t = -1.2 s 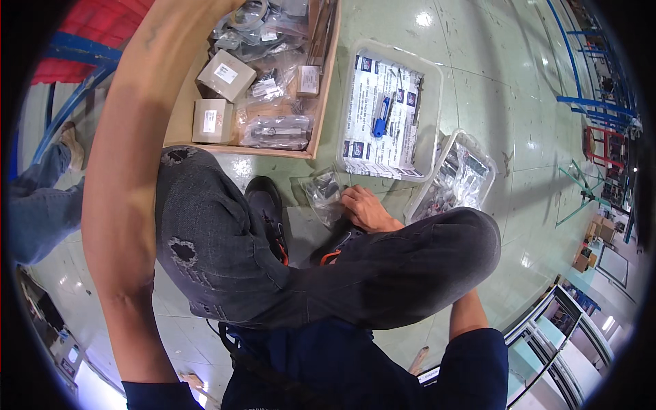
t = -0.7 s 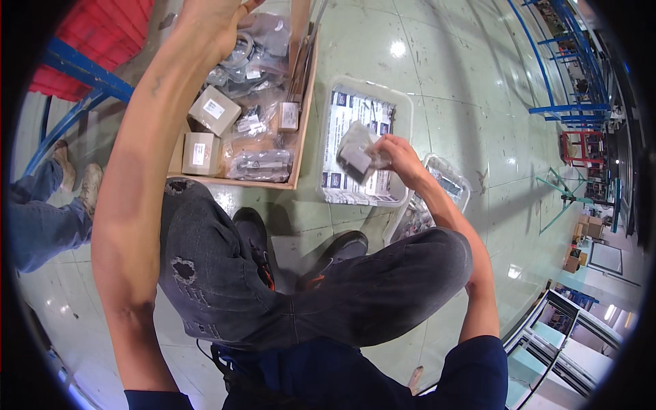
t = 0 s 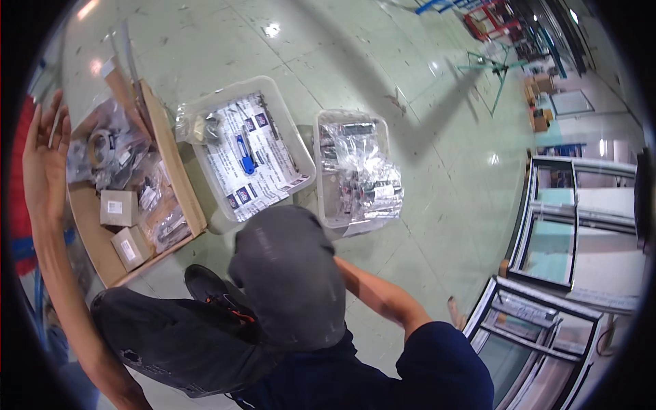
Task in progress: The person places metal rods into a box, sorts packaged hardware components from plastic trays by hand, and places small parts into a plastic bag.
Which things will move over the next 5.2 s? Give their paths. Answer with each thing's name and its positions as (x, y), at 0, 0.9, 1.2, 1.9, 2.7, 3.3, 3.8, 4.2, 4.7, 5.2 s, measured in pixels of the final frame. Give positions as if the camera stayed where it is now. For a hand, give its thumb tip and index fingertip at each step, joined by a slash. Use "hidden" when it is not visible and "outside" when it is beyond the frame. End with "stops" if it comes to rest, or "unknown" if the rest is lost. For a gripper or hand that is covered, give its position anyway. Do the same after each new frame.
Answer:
blue utility knife: (246, 155) (246, 155) (241, 145) (237, 106) stops
clear bag of long dark hardware: (351, 141) (351, 141) (351, 141) (351, 141) (363, 121) (359, 125) (307, 68) stops
plastic tray lined with printed film: (249, 150) (249, 150) (249, 150) (249, 150) (249, 150) (249, 150) (249, 150) (249, 150) (234, 151) (223, 105)
plastic tray of bagged hardware: (355, 170) (355, 170) (355, 170) (355, 170) (355, 170) (355, 170) (355, 170) (344, 151) (319, 92) (319, 92)
left hand: (37, 116)/(49, 98) (140, 306)/(125, 272) (118, 303)/(111, 293) (129, 344)/(113, 312) (147, 369)/(139, 336) (146, 364)/(144, 333) (143, 372)/(139, 345) (157, 350)/(165, 327) (183, 353)/(189, 315) (193, 362)/(144, 326)
right hand: (274, 229)/(270, 233) (256, 178)/(264, 173) (237, 155)/(254, 142) (319, 180)/(332, 161) (397, 110)/(399, 110) (390, 106)/(390, 103) (362, 227)/(358, 238) (387, 169)/(377, 171) (287, 198)/(268, 215) (259, 221)/(259, 212)

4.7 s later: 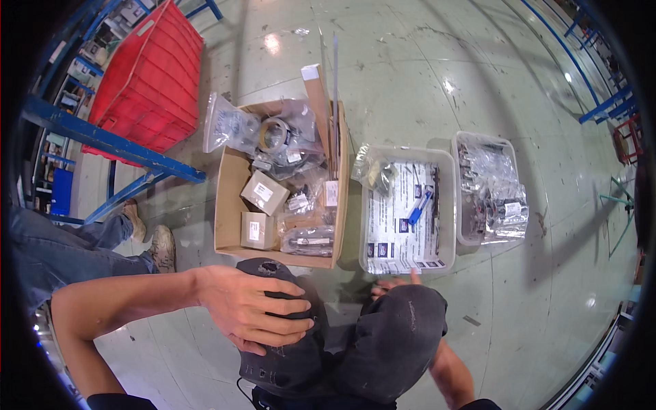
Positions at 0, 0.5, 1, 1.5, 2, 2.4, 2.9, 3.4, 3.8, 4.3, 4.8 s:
plastic tray lined with printed film: (408, 211) (417, 165) stops
open cardboard box of parts and rods: (284, 187) (284, 187) (284, 187) (299, 169) (312, 128) stops
left hand: (270, 348)/(304, 330) (266, 355)/(255, 311) (266, 282)/(263, 259) (289, 239)/(272, 227) (252, 335)/(288, 329) (233, 331)/(271, 321) (219, 341)/(233, 313) (140, 259)/(161, 247) (129, 113)/(177, 101) (56, 170)/(95, 136) (101, 368)/(124, 362)
right hand: (426, 274)/(402, 279) (392, 279)/(396, 271) (399, 302)/(402, 291) (446, 340)/(445, 329) (474, 347)/(479, 328) (469, 352)/(444, 341) (475, 396)/(435, 360) outside/(342, 390) (352, 385)/(372, 359) outside outside

